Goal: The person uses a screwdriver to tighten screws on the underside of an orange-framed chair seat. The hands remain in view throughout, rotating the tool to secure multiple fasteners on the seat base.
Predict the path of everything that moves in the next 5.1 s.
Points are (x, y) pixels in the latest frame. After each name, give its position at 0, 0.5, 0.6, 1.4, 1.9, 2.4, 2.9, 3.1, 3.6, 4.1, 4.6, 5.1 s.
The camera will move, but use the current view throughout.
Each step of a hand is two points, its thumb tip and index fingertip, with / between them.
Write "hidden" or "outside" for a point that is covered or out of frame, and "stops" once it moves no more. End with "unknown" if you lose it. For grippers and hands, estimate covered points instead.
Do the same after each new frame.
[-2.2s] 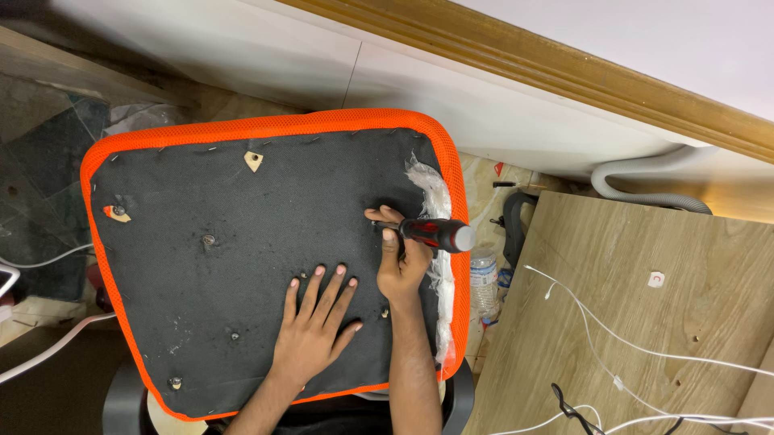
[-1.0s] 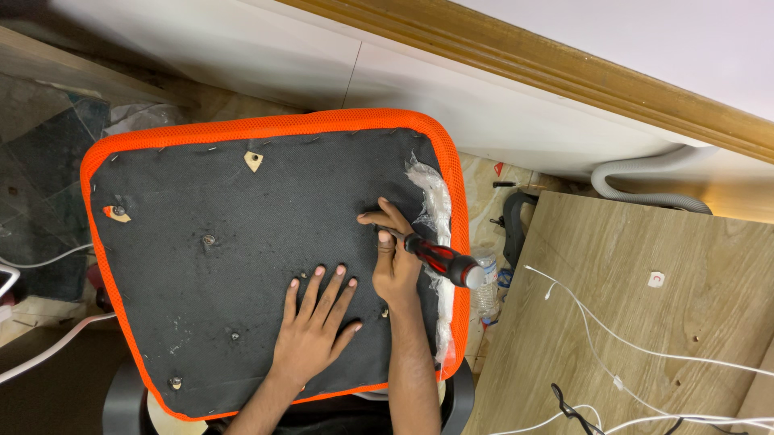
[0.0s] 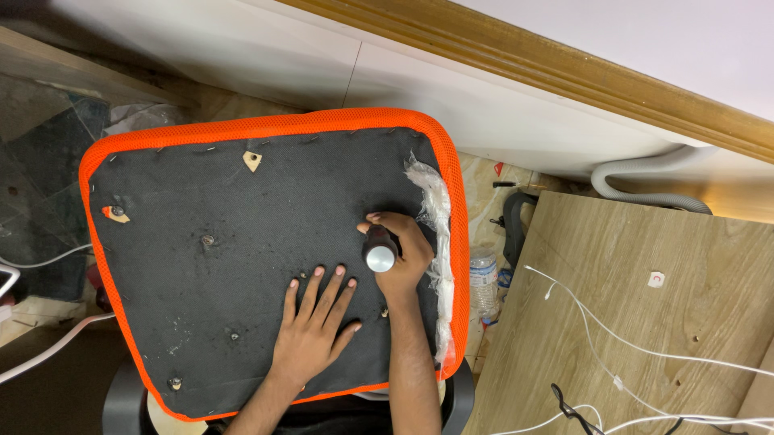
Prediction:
red and black screwdriver: (379, 244) (324, 289) (327, 293) (308, 246) (331, 250) (442, 272) (438, 266) (421, 265) (391, 252) (394, 251) (408, 267) (375, 243)
left hand: (360, 325)/(350, 283) (361, 324)/(350, 284) (359, 323)/(341, 281) (354, 322)/(326, 278) (355, 322)/(341, 282) stops
right hand: (365, 223)/(375, 217) (374, 228)/(361, 232) (368, 235)/(356, 239) (337, 275)/(332, 244) (374, 259)/(363, 241) (405, 242)/(411, 241) (405, 239)/(406, 234) (395, 235)/(390, 235) (364, 228)/(382, 224) (370, 229)/(379, 226) (377, 234)/(362, 219) (363, 222)/(370, 215)

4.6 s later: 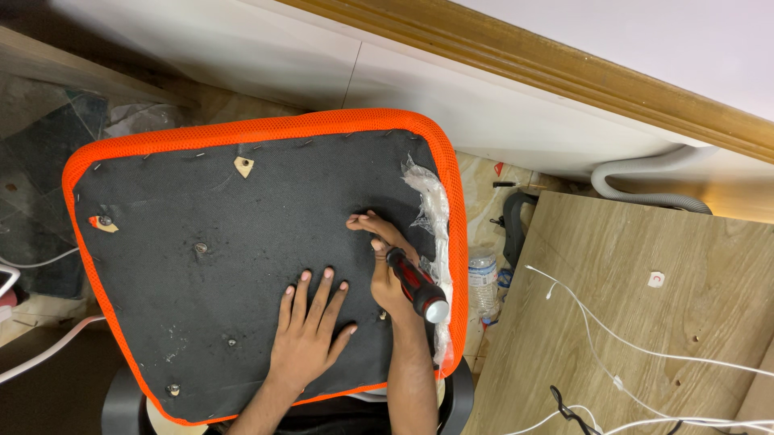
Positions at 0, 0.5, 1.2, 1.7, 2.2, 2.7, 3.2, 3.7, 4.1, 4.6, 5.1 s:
red and black screwdriver: (406, 271) (373, 246) (365, 213) (389, 239) (388, 228) (380, 241) (391, 240) (395, 240) (404, 236) (372, 236) (452, 247)
right hand: (374, 237)/(360, 222) (361, 225)/(368, 218) (360, 219)/(366, 212) (354, 221)/(361, 209) (359, 219)/(355, 217) (358, 225)/(368, 223) (369, 223)/(362, 217) (364, 225)/(363, 223) (360, 233)/(395, 197) (365, 260)/(385, 227) (442, 259)/(449, 230)

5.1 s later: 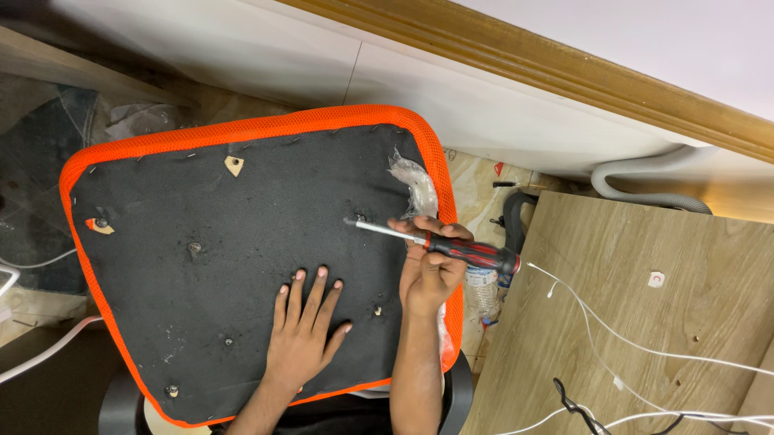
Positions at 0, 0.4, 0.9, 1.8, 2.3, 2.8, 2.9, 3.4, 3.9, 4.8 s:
red and black screwdriver: (447, 247) (442, 248) (437, 256) (411, 262) (405, 246) (375, 267) (377, 267) (378, 265) (425, 254) (368, 257)
right hand: (437, 259)/(444, 230) (420, 249)/(435, 230) (416, 256)/(432, 234) (383, 254)/(407, 238) (377, 247)/(467, 248) (368, 285)/(382, 281) (353, 281)/(384, 281) (362, 284)/(393, 269) (443, 277)/(485, 266) (357, 278)/(350, 270)

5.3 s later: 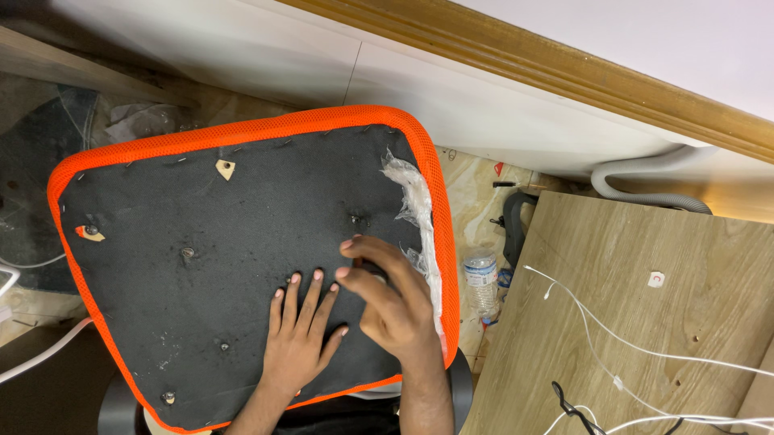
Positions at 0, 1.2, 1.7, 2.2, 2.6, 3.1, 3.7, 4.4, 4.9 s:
red and black screwdriver: (364, 261) (371, 264) (435, 271) (386, 257) (398, 280) (422, 318) (406, 351) (383, 343) (418, 329)
left hand: (346, 327)/(332, 286) (346, 328)/(332, 287) (348, 327)/(335, 286) (340, 328)/(323, 282) (317, 315)/(286, 262) (282, 303)/(246, 258) (292, 312)/(256, 263) (298, 317)/(262, 266) (299, 316)/(263, 267)
right hand: (360, 271)/(348, 262) (367, 279)/(378, 276) (467, 282)/(506, 269) (414, 259)/(438, 221) (455, 270)/(440, 226) (449, 343)/(437, 326) (395, 389)/(405, 370) (351, 361)/(370, 348) (406, 342)/(407, 332)

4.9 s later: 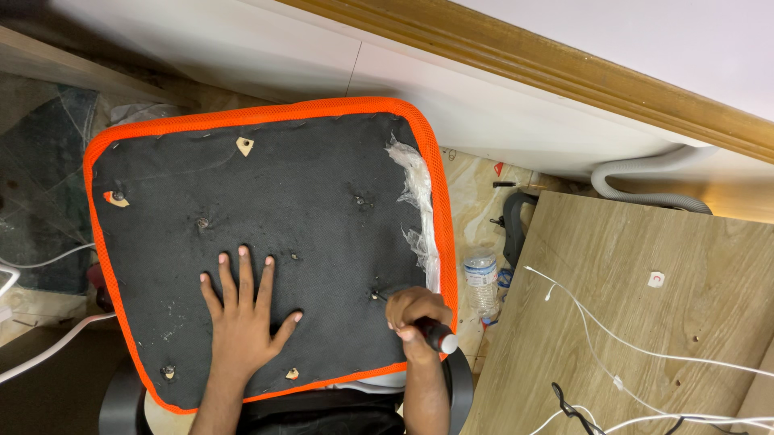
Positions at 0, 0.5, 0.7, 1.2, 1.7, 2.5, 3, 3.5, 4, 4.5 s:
red and black screwdriver: (420, 323) (335, 298) (377, 319) (420, 318) (422, 315) (429, 324) (333, 337) (259, 354) (220, 355) (206, 395)
orange-edged chair seat with black underside: (272, 248) (273, 247) (273, 247) (272, 249) (274, 250) (301, 253) (317, 255) (312, 256) (309, 254) (303, 251)
left hand: (302, 311)/(267, 262) (301, 310)/(270, 257) (295, 306)/(271, 258) (268, 325)/(228, 271) (229, 327)/(231, 289) (249, 319)/(253, 287) (250, 326)/(253, 320) (244, 327)/(243, 320) (242, 325)/(243, 314) (252, 321)/(240, 322)
right hand: (407, 335)/(408, 326) (335, 304)/(342, 298) (351, 317)/(350, 317) (388, 305)/(375, 305) (384, 295)/(386, 281) (386, 311)/(392, 308) (289, 329)/(295, 324) (248, 339)/(248, 333) (228, 341)/(224, 323) (184, 407)/(185, 391)

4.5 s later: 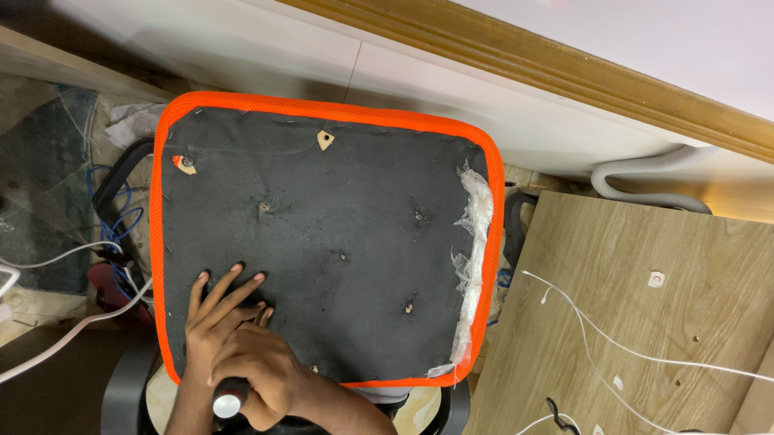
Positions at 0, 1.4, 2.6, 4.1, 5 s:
red and black screwdriver: (237, 379) (228, 362) (227, 352) (237, 349) (220, 352)
left hand: (273, 310)/(261, 312) (269, 322)/(271, 307) (261, 320)/(262, 307) (258, 314)/(258, 312) (252, 315)/(253, 315)
right hand: (217, 390)/(216, 376) (234, 389)/(218, 354) (231, 372)/(209, 342) (250, 319)/(256, 324) (249, 320)/(246, 324)

